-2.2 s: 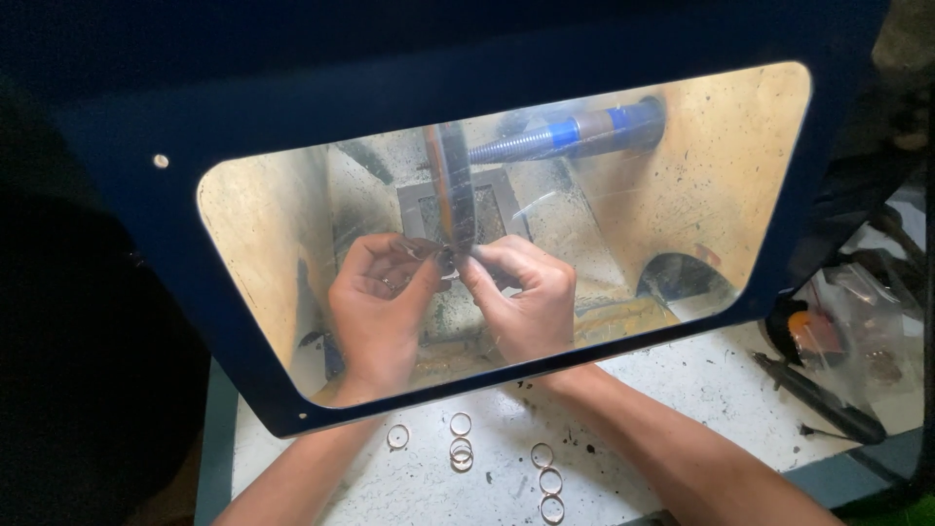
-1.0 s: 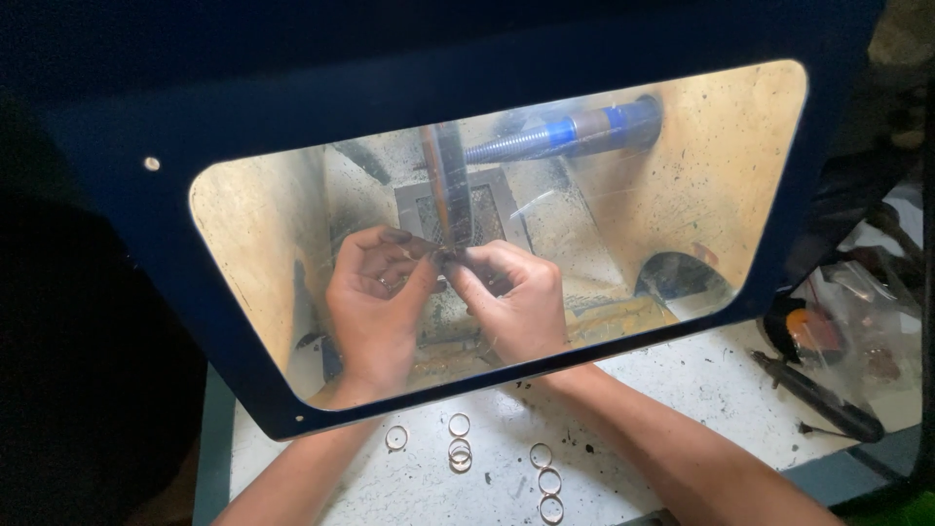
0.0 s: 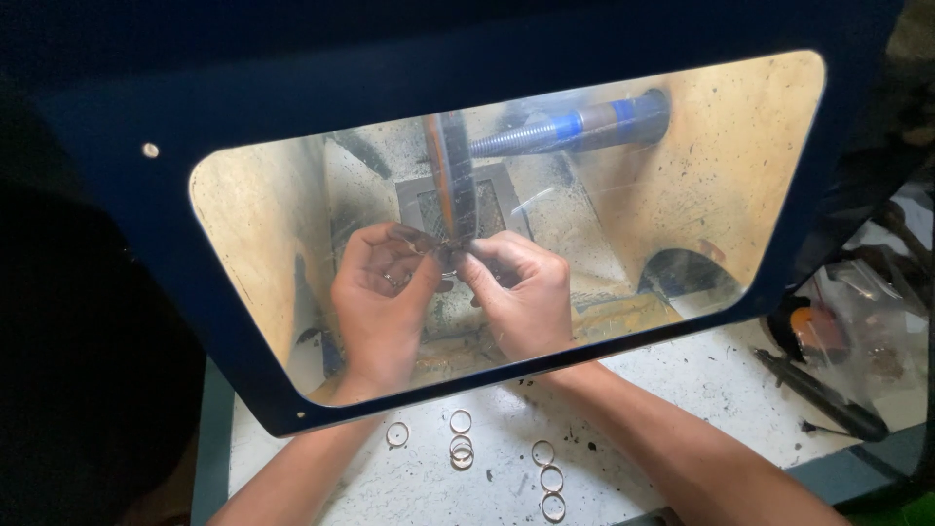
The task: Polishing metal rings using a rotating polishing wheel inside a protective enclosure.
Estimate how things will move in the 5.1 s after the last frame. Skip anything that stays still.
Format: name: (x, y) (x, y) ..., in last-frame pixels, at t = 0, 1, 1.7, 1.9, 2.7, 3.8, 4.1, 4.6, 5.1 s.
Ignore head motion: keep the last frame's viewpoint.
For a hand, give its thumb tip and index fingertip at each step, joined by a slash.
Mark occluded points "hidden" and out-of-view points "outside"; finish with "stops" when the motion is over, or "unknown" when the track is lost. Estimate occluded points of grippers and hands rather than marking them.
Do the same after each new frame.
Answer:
right hand: (460, 253)/(455, 248) (453, 261)/(448, 250) (459, 252)/(456, 241) (457, 253)/(454, 239) (459, 253)/(453, 248) (466, 248)/(461, 242) (464, 249)/(459, 241) (460, 251)/(455, 244) (439, 268)/(436, 265)

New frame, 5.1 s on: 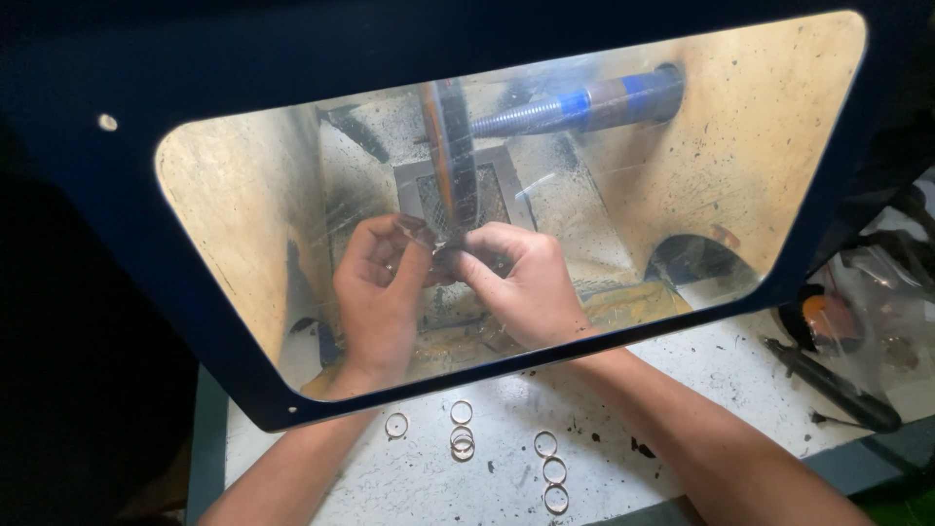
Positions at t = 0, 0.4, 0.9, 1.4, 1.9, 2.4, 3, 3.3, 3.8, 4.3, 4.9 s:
metal ring: (443, 259) (445, 285) (450, 340) (529, 418) (550, 434) (571, 450) stops
metal ring: (462, 412) (462, 412) (462, 412) (462, 412) (462, 412) (462, 336) (462, 247) (461, 241) (449, 240) (445, 243) (436, 237)
left hand: (426, 236)/(420, 225) (397, 232)/(425, 231) (392, 238)/(424, 239) (385, 247)/(418, 244) (386, 247)/(419, 245) (403, 242)/(427, 240) (456, 251)/(448, 232) (453, 237)/(448, 231) (436, 229)/(437, 225) (433, 246)/(430, 248) (438, 237)/(433, 227)
right hand: (438, 256)/(434, 253) (450, 276)/(443, 281) (449, 336)/(438, 338) (555, 401)/(538, 411) (503, 423)/(482, 422) (450, 343)/(443, 326) (452, 257)/(469, 240) (448, 243)/(446, 231) (447, 248)/(437, 226) (450, 256)/(442, 240) (440, 255)/(435, 236)

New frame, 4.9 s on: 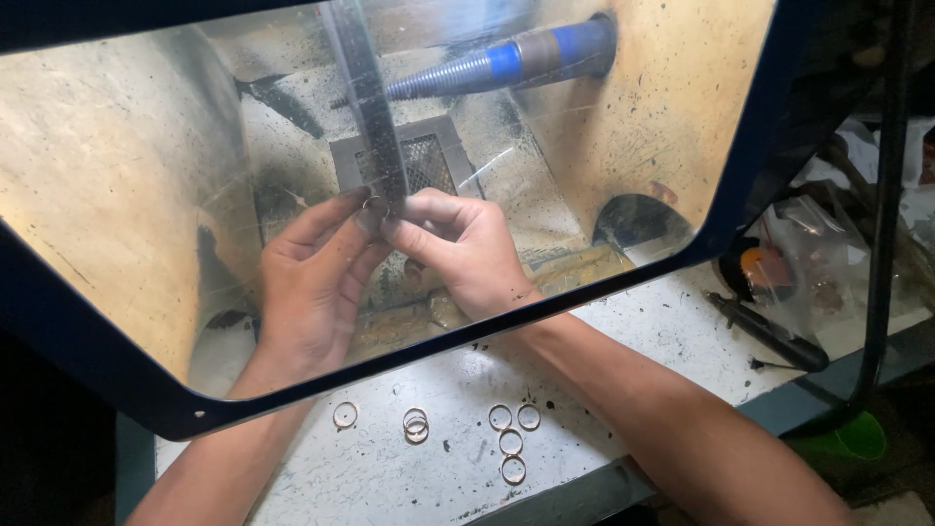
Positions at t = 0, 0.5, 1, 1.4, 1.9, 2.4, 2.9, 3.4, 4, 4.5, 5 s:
left hand: (374, 209)/(370, 199) (383, 211)/(378, 216) (379, 204)/(377, 206) (378, 220)/(378, 224) (381, 209)/(369, 198) (380, 218)/(374, 219) (380, 215)/(375, 201) (384, 216)/(372, 217) (381, 220)/(372, 227) (380, 215)/(370, 203) (378, 220)/(372, 223)
right hand: (377, 228)/(373, 209) (397, 213)/(384, 203) (382, 221)/(377, 201) (402, 218)/(392, 211) (384, 225)/(379, 204) (398, 219)/(387, 207) (389, 228)/(381, 211) (402, 215)/(389, 206) (402, 217)/(390, 213) (388, 231)/(380, 215) (400, 219)/(386, 216)

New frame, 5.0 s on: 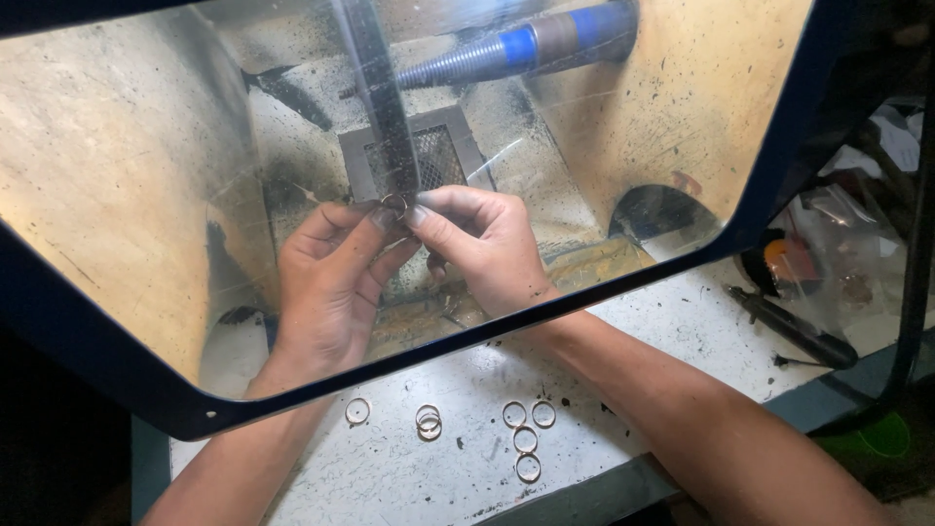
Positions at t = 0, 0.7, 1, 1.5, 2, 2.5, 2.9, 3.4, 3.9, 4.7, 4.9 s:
left hand: (386, 214)/(380, 217) (392, 212)/(385, 201) (393, 212)/(386, 202) (392, 212)/(385, 199) (379, 211)/(378, 205) (382, 213)/(377, 219) (385, 212)/(377, 217) (385, 212)/(376, 214) (384, 212)/(381, 216) (400, 219)/(387, 195) (386, 213)/(385, 206)

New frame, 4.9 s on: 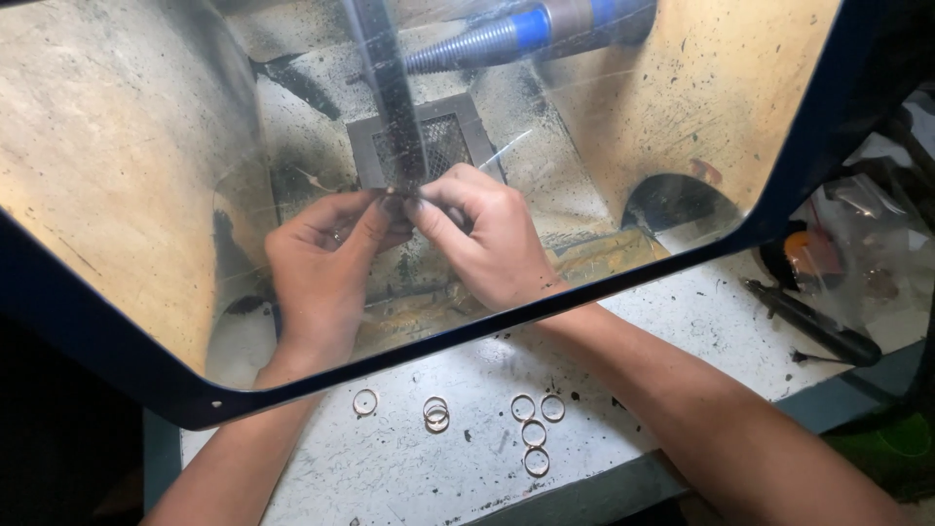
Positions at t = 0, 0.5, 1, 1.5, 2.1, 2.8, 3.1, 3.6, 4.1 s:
metal ring: (394, 196) (364, 186) (360, 187) (362, 187) (369, 187) (384, 196) (385, 199) (406, 211) (404, 201)
green polishing compound block: hidden hidden (436, 214) (421, 217) (405, 224) (426, 204) (441, 182) hidden hidden
left hand: (393, 201)/(392, 194) (368, 193)/(373, 191) (364, 197)/(371, 194) (365, 199)/(371, 191) (371, 195)/(374, 190) (388, 201)/(386, 194) (388, 205)/(381, 192) (402, 214)/(394, 198) (404, 201)/(398, 190)
right hand: (417, 198)/(404, 201) (435, 251)/(430, 232) (431, 220)/(430, 170) (412, 198)/(452, 142) (401, 211)/(450, 140) (415, 196)/(468, 131) (423, 194)/(448, 127) (422, 203)/(403, 188) (414, 204)/(397, 192)

